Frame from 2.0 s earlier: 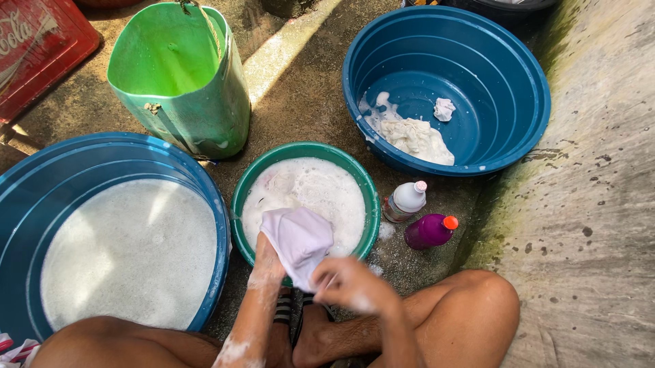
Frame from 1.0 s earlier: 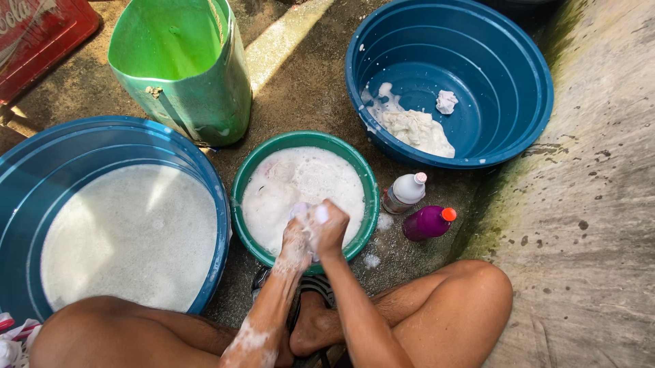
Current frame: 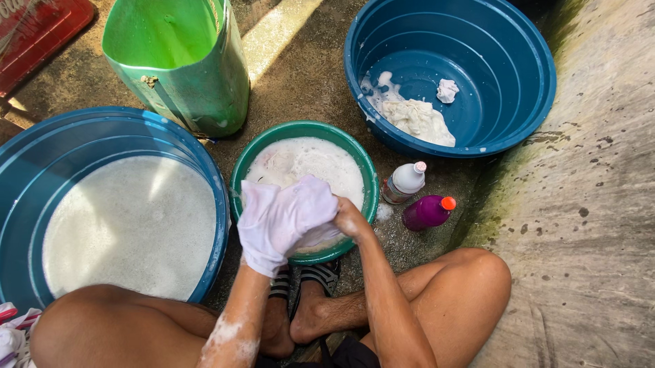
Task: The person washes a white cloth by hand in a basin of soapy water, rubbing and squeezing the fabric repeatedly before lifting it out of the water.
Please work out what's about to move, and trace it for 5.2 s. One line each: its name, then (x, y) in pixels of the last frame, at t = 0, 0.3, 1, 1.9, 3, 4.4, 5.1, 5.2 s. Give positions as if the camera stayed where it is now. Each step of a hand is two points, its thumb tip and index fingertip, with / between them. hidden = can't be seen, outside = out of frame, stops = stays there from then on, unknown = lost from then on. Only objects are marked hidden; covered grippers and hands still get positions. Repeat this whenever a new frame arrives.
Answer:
white cloth: (285, 216) (301, 223) (316, 229) (321, 220) (320, 225) (303, 227) (327, 215) (318, 216)
left hand: (274, 190)/(288, 188) (304, 190)/(311, 193) (343, 216)/(346, 218) (274, 201)/(311, 199) (299, 201)/(319, 210) (305, 209)/(319, 210) (313, 210)/(327, 214) (310, 205)/(325, 209)
right hand: (320, 223)/(328, 184) (307, 215)/(312, 202) (344, 204)/(344, 195) (342, 214)/(351, 186) (333, 210)/(349, 209) (335, 249)/(330, 187) (329, 199)/(327, 208) (321, 207)/(321, 212)

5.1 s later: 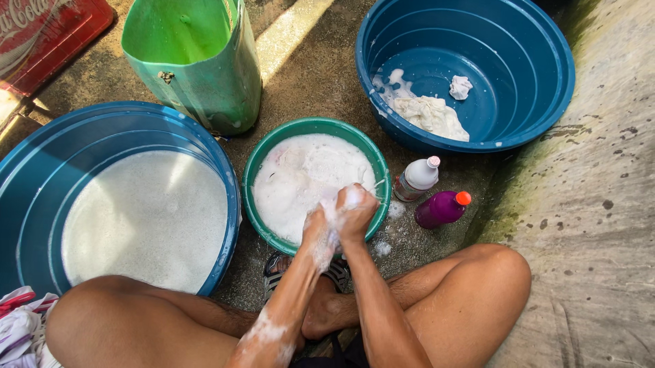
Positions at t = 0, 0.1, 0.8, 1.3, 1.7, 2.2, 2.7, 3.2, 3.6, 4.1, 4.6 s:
white cloth: (336, 209) (327, 209) (295, 222) (297, 220) (300, 220) (326, 219) (323, 222) (329, 215) (328, 223) (334, 216) (314, 229)
left hand: (321, 204)/(335, 208) (319, 199)/(334, 203) (306, 184)/(318, 184) (309, 205)/(322, 199) (276, 194)/(299, 198) (317, 204)/(334, 204) (320, 199)/(333, 197) (312, 205)/(326, 200) (320, 201)/(332, 209) (309, 196)/(332, 205) (309, 188)/(329, 194)
right hand: (338, 192)/(335, 201) (329, 199)/(329, 204) (292, 280)/(290, 281) (339, 198)/(343, 201) (331, 220)/(331, 219) (302, 219)/(303, 222) (359, 189)/(370, 194) (360, 203)/(349, 204) (317, 218)/(318, 231) (350, 205)/(359, 206) (306, 301)/(316, 297)

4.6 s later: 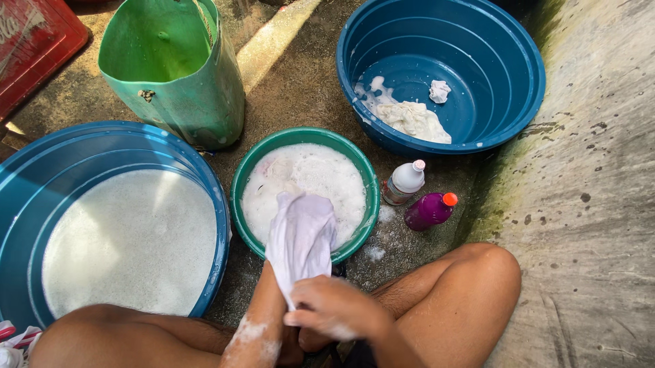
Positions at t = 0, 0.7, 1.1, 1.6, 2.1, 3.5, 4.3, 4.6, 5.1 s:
white cloth: (302, 236) (322, 228) (307, 234) (310, 229) (324, 228) (302, 217) (309, 221) (307, 214) (281, 227)
left hand: (295, 196)/(316, 201) (312, 214)/(315, 227) (315, 210)/(323, 212) (326, 218)/(330, 217) (317, 202)/(333, 210) (324, 210)/(324, 196) (322, 205)/(330, 203) (308, 197)/(319, 193) (258, 194)/(274, 188)
right hand: (297, 311)/(307, 305) (293, 235)/(298, 231) (319, 216)/(317, 220) (339, 217)/(337, 218) (322, 227)/(325, 223) (335, 216)/(340, 177) (315, 214)/(331, 205) (347, 199)/(359, 191) (313, 270)/(306, 247)

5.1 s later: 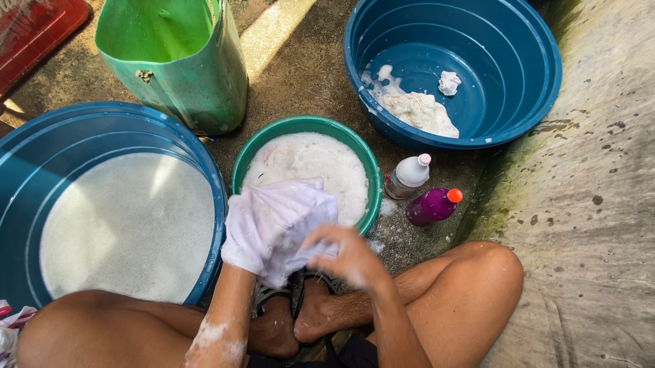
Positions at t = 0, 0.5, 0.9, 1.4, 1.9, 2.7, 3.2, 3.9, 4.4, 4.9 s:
white cloth: (281, 223) (306, 219) (305, 222) (308, 222) (324, 223) (318, 214) (290, 220) (321, 232) (303, 213) (286, 233)
left hand: (258, 190)/(275, 183) (308, 218)/(295, 206) (315, 201)/(321, 204) (326, 207)/(320, 213) (296, 203)/(322, 205) (305, 204)/(325, 207) (286, 183)/(303, 188) (327, 214)/(333, 224) (312, 184)/(320, 208) (280, 202)/(285, 218)
right hand: (313, 267)/(307, 244) (357, 203)/(340, 181) (341, 200)/(332, 199) (328, 225)/(327, 199) (333, 203)/(333, 200) (307, 226)/(328, 208) (331, 247)/(332, 214) (326, 198)/(338, 201) (311, 252)/(310, 230) (332, 245)/(337, 180)

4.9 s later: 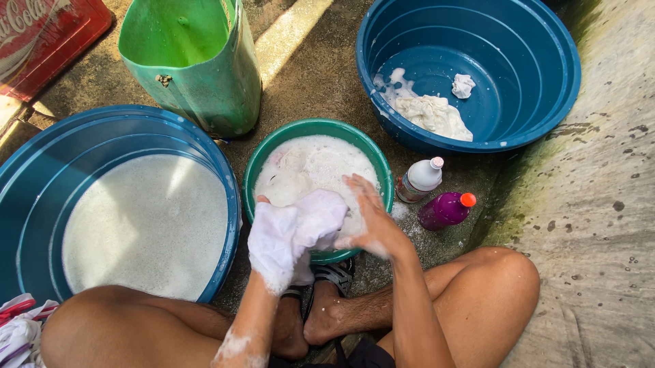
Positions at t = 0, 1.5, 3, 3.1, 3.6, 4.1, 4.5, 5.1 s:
white cloth: (295, 231) (330, 226) (305, 221) (303, 220) (315, 242) (310, 204) (299, 205) (331, 189)
left hand: (289, 200)/(294, 216) (307, 211)/(327, 208) (302, 191)/(318, 188) (303, 197)/(318, 192) (331, 220)/(335, 211) (317, 183)/(322, 172) (332, 234)/(328, 211) (343, 224)/(355, 218)
right hand: (340, 245)/(346, 180) (361, 206)/(350, 194) (347, 219)/(347, 196) (338, 198)/(333, 184) (323, 204)/(324, 216) (361, 221)/(359, 217) (333, 191)/(314, 189) (345, 194)/(333, 187)

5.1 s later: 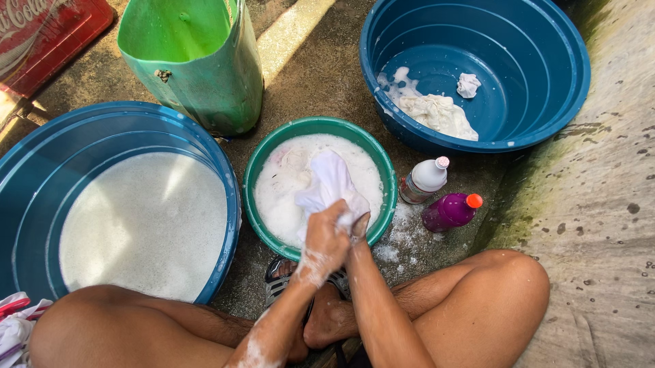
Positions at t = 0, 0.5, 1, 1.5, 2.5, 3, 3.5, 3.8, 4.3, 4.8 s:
white cloth: (333, 190) (350, 215) (358, 186) (366, 186) (342, 210) (318, 197) (336, 207) (323, 206) (357, 201) (311, 226)
left hand: (345, 225)/(357, 220) (336, 192)/(337, 182) (354, 213)/(334, 203) (281, 196)/(284, 190) (311, 207)/(323, 195) (307, 214)/(310, 193) (324, 213)/(331, 206) (297, 203)/(304, 195) (302, 228)/(300, 229) (277, 197)/(318, 209)
right hand: (347, 195)/(335, 188) (340, 185)/(327, 180) (390, 168)/(366, 171) (462, 172)/(442, 170) (373, 188)/(372, 183) (323, 221)/(312, 221) (355, 199)/(343, 191) (362, 201)/(349, 198) (404, 158)/(411, 164) (374, 208)/(365, 216)

